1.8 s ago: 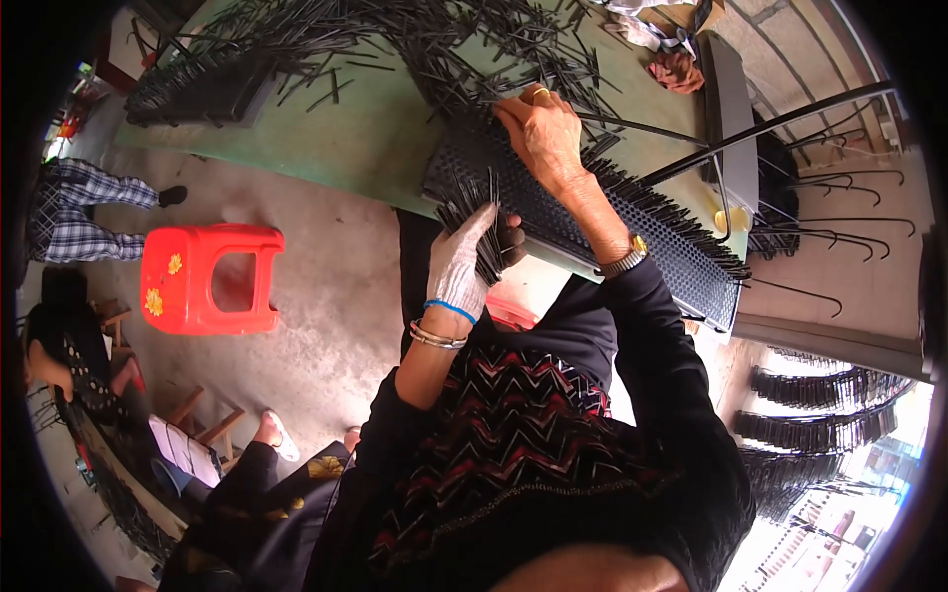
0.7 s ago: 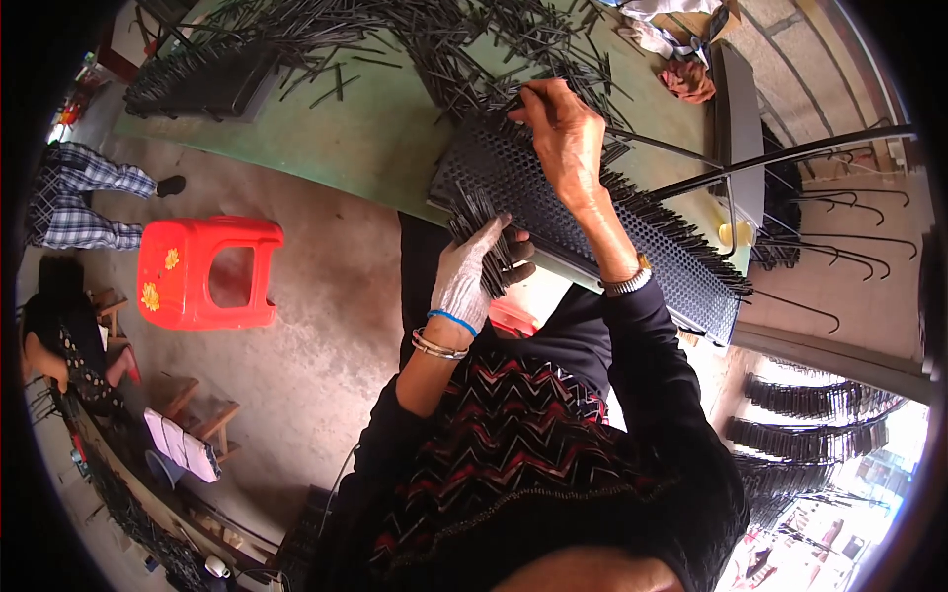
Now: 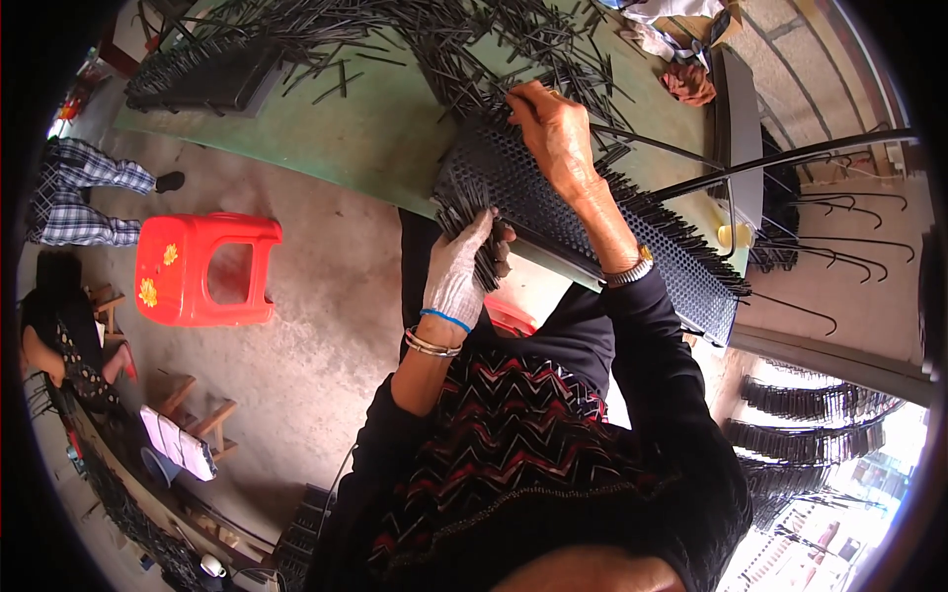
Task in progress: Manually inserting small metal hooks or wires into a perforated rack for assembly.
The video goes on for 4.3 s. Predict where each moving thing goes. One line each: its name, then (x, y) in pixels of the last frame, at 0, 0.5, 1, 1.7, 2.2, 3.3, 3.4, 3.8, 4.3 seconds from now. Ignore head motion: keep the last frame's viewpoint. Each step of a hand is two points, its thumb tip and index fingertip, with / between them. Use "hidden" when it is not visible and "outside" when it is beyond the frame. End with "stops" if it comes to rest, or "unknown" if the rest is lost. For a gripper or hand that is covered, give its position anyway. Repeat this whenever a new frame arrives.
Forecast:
bundle of thin black metal strips: (474, 229) (470, 224) (469, 227) (463, 226) (470, 238) (477, 234) (478, 239) (471, 236) (489, 256)
thin black metal strip: hidden hidden (497, 210) (503, 176) (501, 110) hidden hidden hidden hidden
thin black metal strip: hidden hidden hidden hidden hidden (489, 208) (493, 212) (510, 202) (518, 118)
left hand: (486, 211)/(497, 214) (482, 204)/(493, 206) (487, 208)/(498, 206) (479, 208)/(492, 209) (478, 217)/(494, 221) (488, 207)/(505, 209) (496, 211)/(512, 212) (481, 213)/(497, 219) (496, 228)/(507, 235)
right hand: (515, 102)/(515, 94) (490, 104)/(492, 94) (486, 176)/(489, 179) (516, 141)/(514, 141) (510, 101)/(513, 96) (487, 187)/(483, 180) (496, 191)/(494, 190) (524, 173)/(522, 170) (529, 113)/(533, 106)

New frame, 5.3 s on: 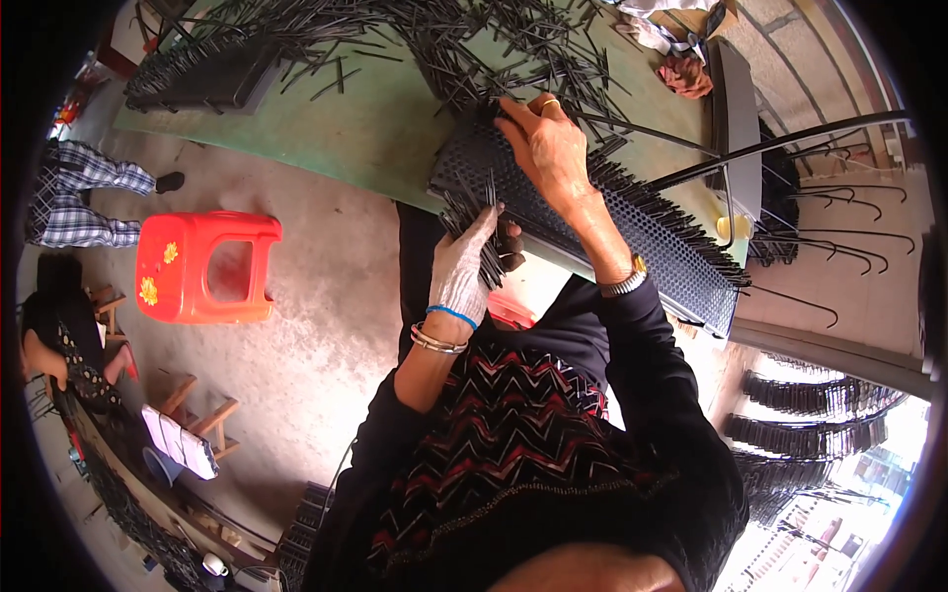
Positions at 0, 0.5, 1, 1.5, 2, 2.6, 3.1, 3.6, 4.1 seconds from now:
bundle of thin black metal strips: (476, 234) (483, 237) (502, 247) (492, 245) (494, 246) (496, 253) (497, 254) (504, 257) (528, 253)
thin black metal strip: (492, 189) (509, 212) (532, 122) (515, 115) hidden hidden hidden hidden hidden
left hand: (489, 209)/(501, 211) (503, 209)/(515, 210) (516, 214)/(528, 219) (500, 215)/(517, 225) (509, 214)/(527, 221) (508, 217)/(527, 224) (509, 220)/(530, 227) (516, 226)/(534, 233) (543, 252)/(563, 262)
right hand: (505, 122)/(509, 103) (510, 186)/(509, 187) (540, 111)/(539, 106) (523, 121)/(525, 110) (515, 119)/(514, 104) (500, 123)/(502, 102) (506, 122)/(506, 107) (489, 133)/(496, 106) (402, 268)/(403, 247)

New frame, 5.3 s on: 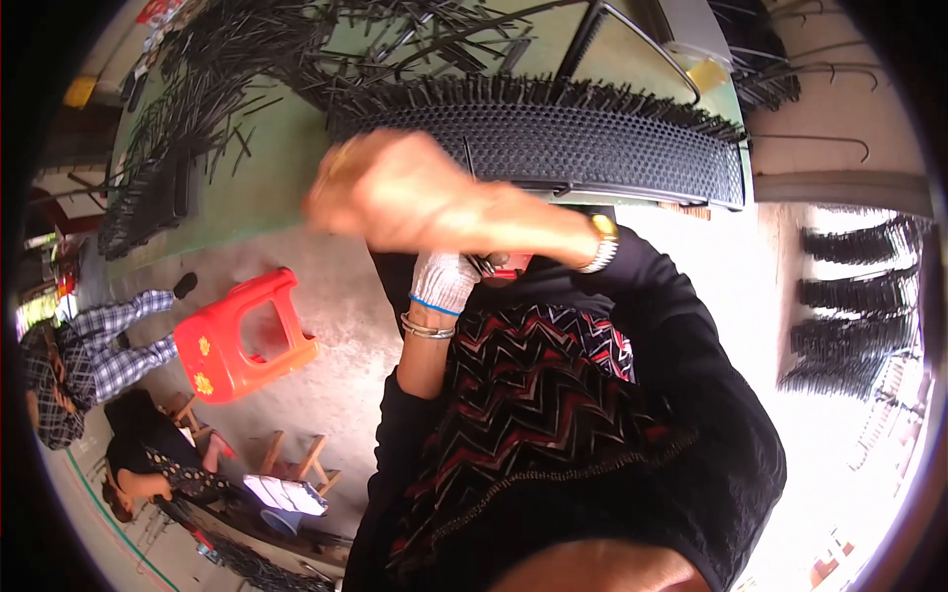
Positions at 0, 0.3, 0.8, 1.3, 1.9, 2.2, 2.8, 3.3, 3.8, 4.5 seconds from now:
bundle of thin black metal strips: (483, 263) (459, 218) (463, 211) (471, 221) (465, 214) (457, 211) (453, 212) (452, 213) (448, 220) (441, 221)
thin black metal strip: (470, 157) (477, 170) (470, 176) (428, 82) (403, 88) hidden hidden hidden hidden hidden
thin black metal strip: hidden hidden hidden hidden hidden hidden (458, 177) (433, 92) (359, 95) hidden
left hand: (459, 198)/(488, 199) (475, 185)/(504, 187) (475, 181)/(506, 185) (475, 182)/(492, 190) (463, 186)/(479, 186) (452, 187)/(472, 188) (457, 185)/(477, 180) (447, 181)/(469, 178) (439, 191)/(458, 195) (433, 194)/(453, 196)
right hand: (347, 213)/(339, 200) (461, 137)/(461, 122) (466, 159)/(465, 163) (434, 71)/(432, 63) (415, 88)/(409, 78) (412, 90)/(402, 75) (452, 162)/(450, 159) (435, 77)/(436, 70) (363, 86)/(361, 78) (350, 101)/(348, 92)

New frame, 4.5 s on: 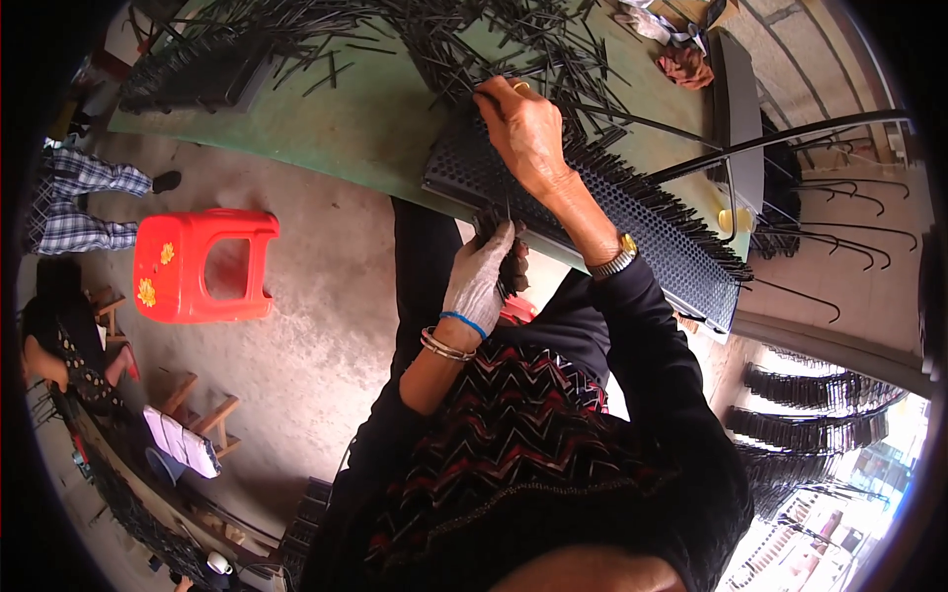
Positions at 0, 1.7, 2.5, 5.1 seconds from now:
bundle of thin black metal strips: (501, 249) (539, 274) (563, 237) (543, 248)
thin black metal strip: hidden hidden (597, 217) (580, 227)
left hand: (508, 222)/(520, 231) (556, 245)/(554, 264) (584, 243)/(590, 252) (568, 252)/(572, 259)
right hand: (482, 100)/(484, 90) (464, 98)/(471, 97) (368, 268)/(369, 253) unknown

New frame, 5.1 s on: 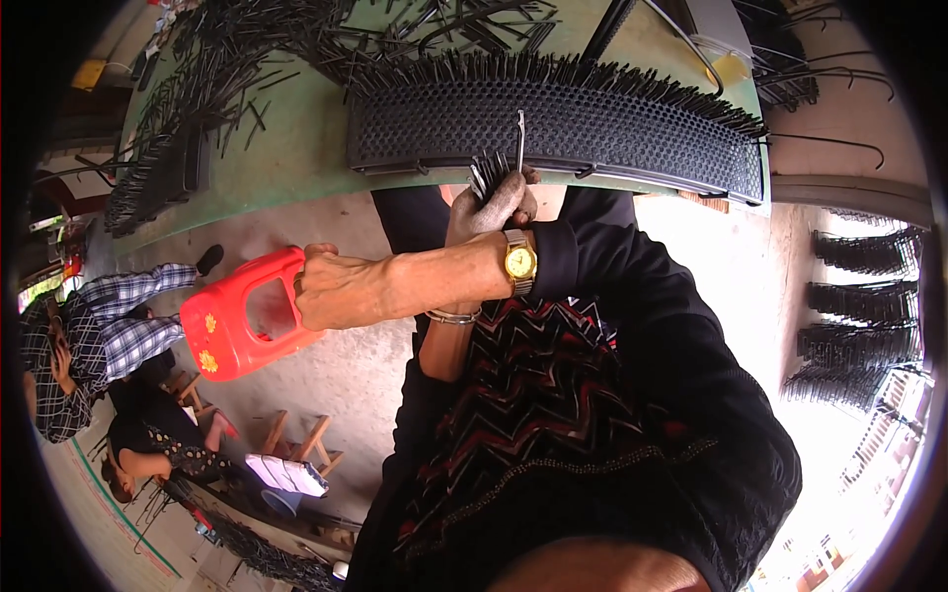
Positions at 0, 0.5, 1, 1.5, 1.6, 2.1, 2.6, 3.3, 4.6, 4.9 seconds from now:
bundle of thin black metal strips: (490, 181) (501, 215) (470, 183) (459, 185) (455, 184) (451, 183) (471, 187) (465, 186) (455, 180) (453, 180)
thin black metal strip: (520, 142) (504, 145) (488, 147) (480, 150) (478, 146) (475, 151) (404, 64) (396, 70) hidden hidden
left hand: (516, 173)/(531, 178) (486, 185)/(500, 193) (484, 164)/(502, 171) (471, 165)/(487, 185) (471, 163)/(486, 183) (461, 161)/(480, 175) (469, 152)/(491, 151) (465, 163)/(483, 165) stops

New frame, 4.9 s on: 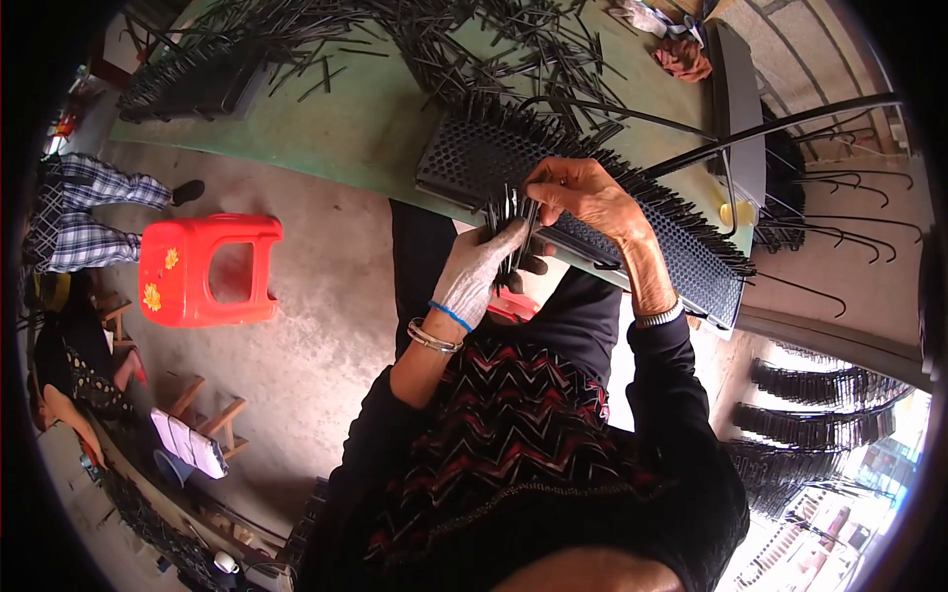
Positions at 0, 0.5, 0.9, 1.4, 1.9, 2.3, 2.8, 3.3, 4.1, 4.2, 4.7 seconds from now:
bundle of thin black metal strips: (505, 231) (478, 226) (509, 239) (507, 237) (505, 240) (506, 235) (503, 239) (504, 238) (523, 239) stops
thin black metal strip: (530, 222) (551, 145) (522, 108) (521, 109) (517, 107) hidden hidden hidden hidden hidden hidden
left hand: (523, 219)/(535, 227) (498, 207)/(513, 213) (519, 219)/(538, 223) (516, 219)/(533, 224) (513, 220)/(530, 227) (515, 222)/(528, 229) (512, 225)/(527, 226) (510, 220)/(527, 225) (537, 225)/(548, 232) (538, 227)/(549, 235) (534, 216)/(549, 232)
right hand: (528, 190)/(526, 193) (556, 133)/(553, 129) (527, 99)/(530, 93) (529, 101)/(532, 95) (523, 101)/(527, 93) (508, 110)/(508, 99) (508, 102)/(514, 92) (514, 108)/(516, 98) (526, 191)/(524, 192) (529, 193)/(526, 196) (536, 192)/(528, 195)

